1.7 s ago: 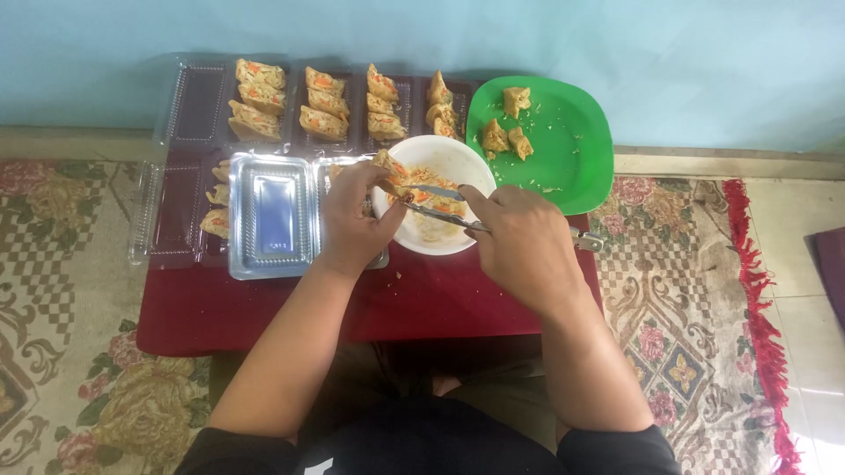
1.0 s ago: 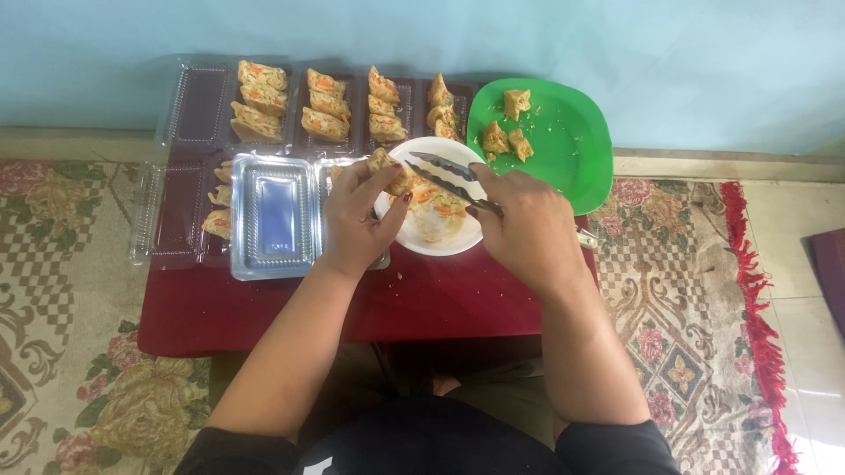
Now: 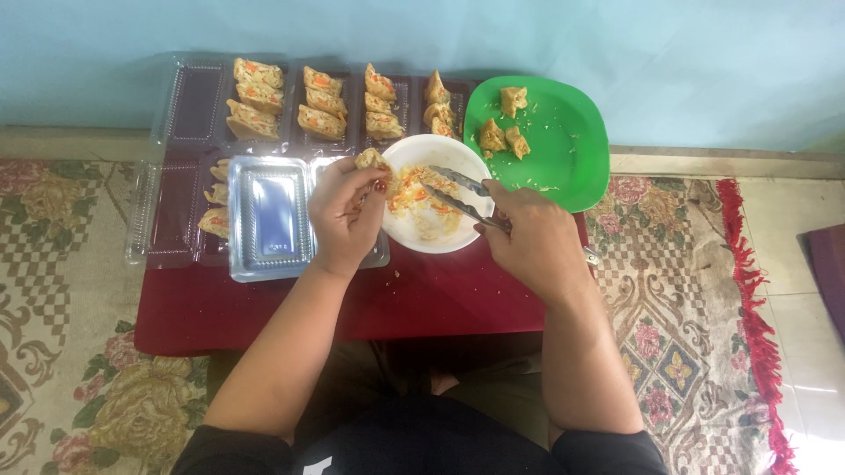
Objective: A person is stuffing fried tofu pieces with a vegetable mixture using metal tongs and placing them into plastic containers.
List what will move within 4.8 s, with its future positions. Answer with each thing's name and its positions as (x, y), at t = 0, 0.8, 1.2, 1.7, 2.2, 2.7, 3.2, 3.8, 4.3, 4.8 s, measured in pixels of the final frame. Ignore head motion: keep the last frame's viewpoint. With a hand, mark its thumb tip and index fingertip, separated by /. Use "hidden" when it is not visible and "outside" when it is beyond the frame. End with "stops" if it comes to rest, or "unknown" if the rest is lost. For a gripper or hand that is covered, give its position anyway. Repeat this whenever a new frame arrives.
metal tongs: (481, 206) (482, 210) (489, 203) (477, 201) (461, 188) (499, 178) (455, 191) (459, 183) (460, 181) (467, 185)
fried tofu piece: (371, 165) (372, 175) (378, 162) (370, 155) (380, 161) (392, 169) (394, 173) stops
left hand: (377, 184)/(384, 178) (377, 182)/(376, 162) (379, 167)/(379, 149) (386, 189)/(366, 136) (400, 193)/(362, 132) (398, 188)/(371, 144) (401, 191)/(381, 148) (405, 198)/(387, 151) stops
right hand: (488, 233)/(487, 188) (488, 232)/(486, 189) (502, 224)/(496, 183) (505, 208)/(498, 201) (488, 194)/(484, 194) (525, 195)/(502, 178) (472, 207)/(465, 188) (477, 200)/(467, 178) (476, 201)/(464, 173) (486, 204)/(474, 172)

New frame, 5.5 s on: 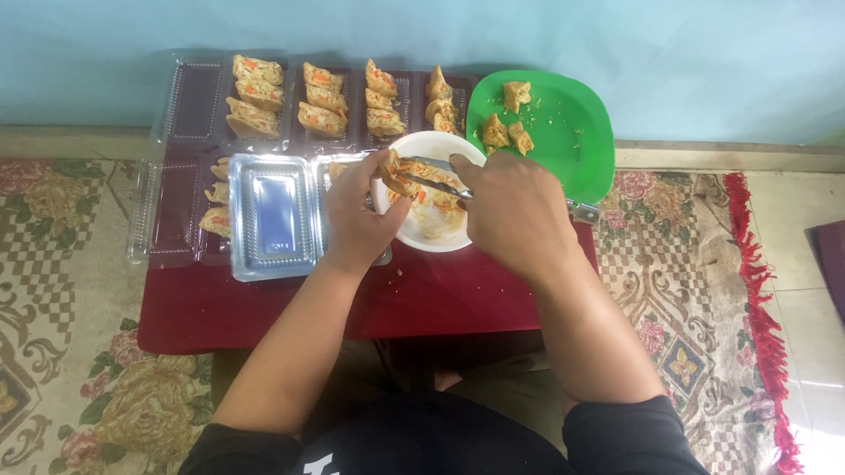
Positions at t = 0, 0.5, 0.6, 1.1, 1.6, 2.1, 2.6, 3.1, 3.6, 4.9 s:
metal tongs: (458, 182) (466, 179) (468, 183) (466, 188) (469, 186) (455, 207) (455, 209) (462, 212) (460, 218) (463, 186)
fried tofu piece: (396, 174) (395, 172) (395, 172) (389, 173) (380, 164) (383, 164) (383, 163) (384, 162) (385, 164) (396, 171)
left hand: (404, 194)/(387, 150) (403, 194)/(379, 148) (404, 194)/(379, 148) (403, 196)/(376, 147) (405, 191)/(364, 140) (408, 189)/(369, 137) (408, 189)/(370, 138) (411, 190)/(371, 136) (411, 189)/(373, 137) (414, 197)/(378, 143)
right hand: (476, 199)/(463, 171) (483, 199)/(472, 168) (488, 202)/(473, 170) (484, 206)/(472, 171) (480, 186)/(489, 187) (468, 222)/(466, 199) (464, 230)/(459, 199) (476, 233)/(466, 201) (474, 235)/(462, 206) (472, 208)/(465, 186)

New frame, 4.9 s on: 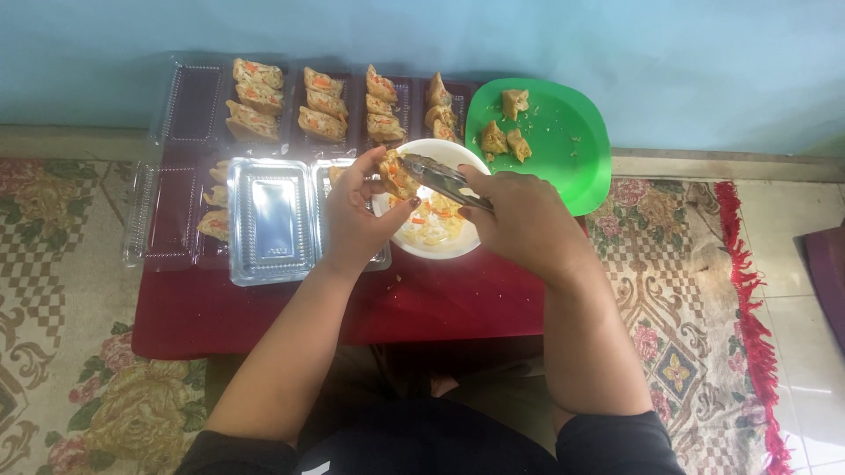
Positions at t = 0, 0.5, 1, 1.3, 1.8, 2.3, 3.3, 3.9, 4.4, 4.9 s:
metal tongs: (465, 189) (470, 185) (496, 175) (487, 196) (486, 187) (473, 204) (449, 171) stops
fried tofu piece: (399, 174) (399, 175) (403, 181) (402, 183) (399, 181) (379, 170) (392, 133) stops
left hand: (417, 200)/(382, 148) (418, 203)/(388, 150) (410, 207)/(390, 148) (407, 210)/(393, 151) (400, 210)/(391, 151) (381, 188)/(376, 148) (398, 137)/(393, 113) (380, 128)/(379, 105) stops
right hand: (473, 211)/(466, 190) (476, 209)/(468, 171) (517, 200)/(498, 153) (495, 214)/(477, 184) (494, 206)/(480, 165) (472, 223)/(471, 181) (555, 126)/(548, 107) (423, 134)/(398, 118) (427, 138)/(406, 129) (434, 147)/(420, 144)

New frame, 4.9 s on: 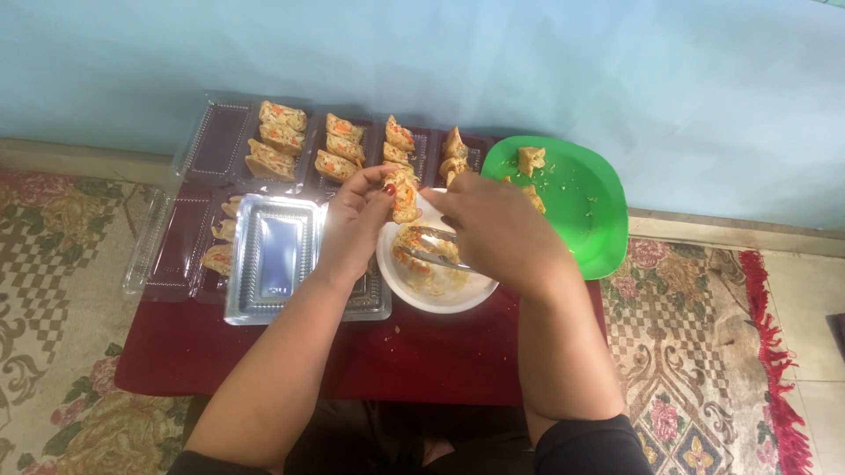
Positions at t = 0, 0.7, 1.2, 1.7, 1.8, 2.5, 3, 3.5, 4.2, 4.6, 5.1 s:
metal tongs: (452, 253) (453, 251) (453, 238) (452, 237) (448, 242) (492, 225) (483, 205) (489, 203) (499, 222) (453, 236) (450, 237)
left hand: (390, 193)/(394, 172) (397, 194)/(390, 170) (400, 202)/(388, 172) (399, 196)/(388, 165) (399, 196)/(389, 164) (409, 219)/(390, 159) (422, 229)/(406, 170) (422, 233)/(410, 172) (422, 224)/(413, 172) (409, 211)/(406, 176) (404, 211)/(403, 176)
right hand: (448, 220)/(434, 214) (460, 278)/(457, 233) (464, 259)/(460, 232) (474, 248)/(453, 228) (470, 248)/(448, 232) (503, 239)/(478, 224) (490, 221)/(465, 190) (504, 226)/(478, 191) (518, 242)/(503, 214) (479, 247)/(467, 239) (480, 248)/(458, 240)

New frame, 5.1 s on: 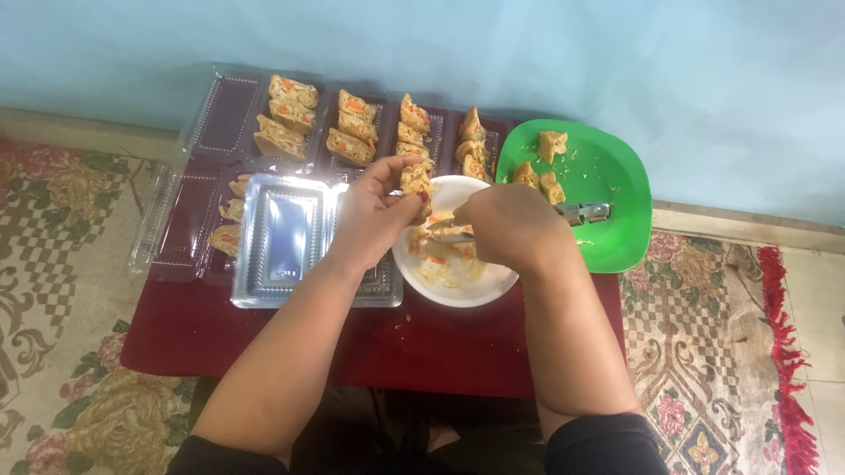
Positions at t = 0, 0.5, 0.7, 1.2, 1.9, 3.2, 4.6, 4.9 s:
metal tongs: (469, 228) (469, 235) (522, 217) (509, 207) (533, 211) (531, 218) stops
fried tofu piece: (416, 187) (420, 189) (424, 190) (434, 198) (430, 204) (431, 203) (429, 207) (424, 205)
left hand: (420, 199)/(420, 163) (412, 173)/(418, 158) (404, 170)/(420, 162) (417, 204)/(433, 173) (415, 208)/(434, 174) (432, 224)/(439, 178) (418, 212)/(435, 181) (432, 208)/(433, 181)
right hand: (497, 241)/(474, 231) (491, 246)/(472, 237) (541, 231)/(516, 219) (528, 223)/(499, 190) (556, 231)/(528, 190) (549, 241)/(528, 196) (551, 249)/(526, 200) (557, 247)/(530, 196)

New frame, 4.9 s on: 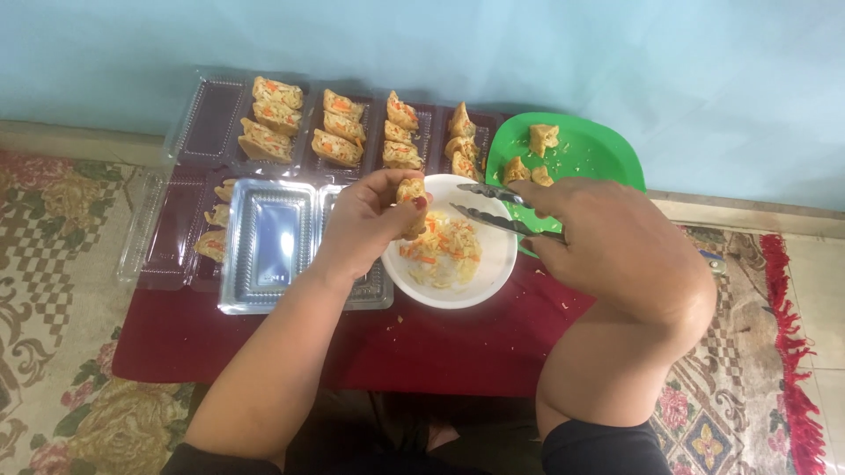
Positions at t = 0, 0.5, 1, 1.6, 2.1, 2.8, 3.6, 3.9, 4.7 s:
metal tongs: (520, 214) (470, 229) (462, 233) (510, 210) (524, 208) (530, 212) (528, 211) (527, 213) (522, 221)
fried tofu piece: (412, 202) (411, 198) (409, 191) (430, 205) (433, 210) (426, 212) (427, 206) (422, 209) (421, 201)
left hand: (419, 205)/(421, 177) (416, 207)/(420, 174) (385, 179)/(406, 162) (413, 214)/(432, 174) (417, 214)/(437, 178) (430, 220)/(435, 184) (416, 211)/(429, 178) (414, 202)/(421, 180) (427, 223)/(425, 179)
right hand: (548, 243)/(520, 190) (497, 239)/(478, 231) (486, 239)/(468, 236) (531, 225)/(494, 189) (552, 229)/(509, 183) (560, 237)/(522, 184) (556, 243)/(521, 183) (557, 242)/(520, 185) (555, 253)/(522, 203)

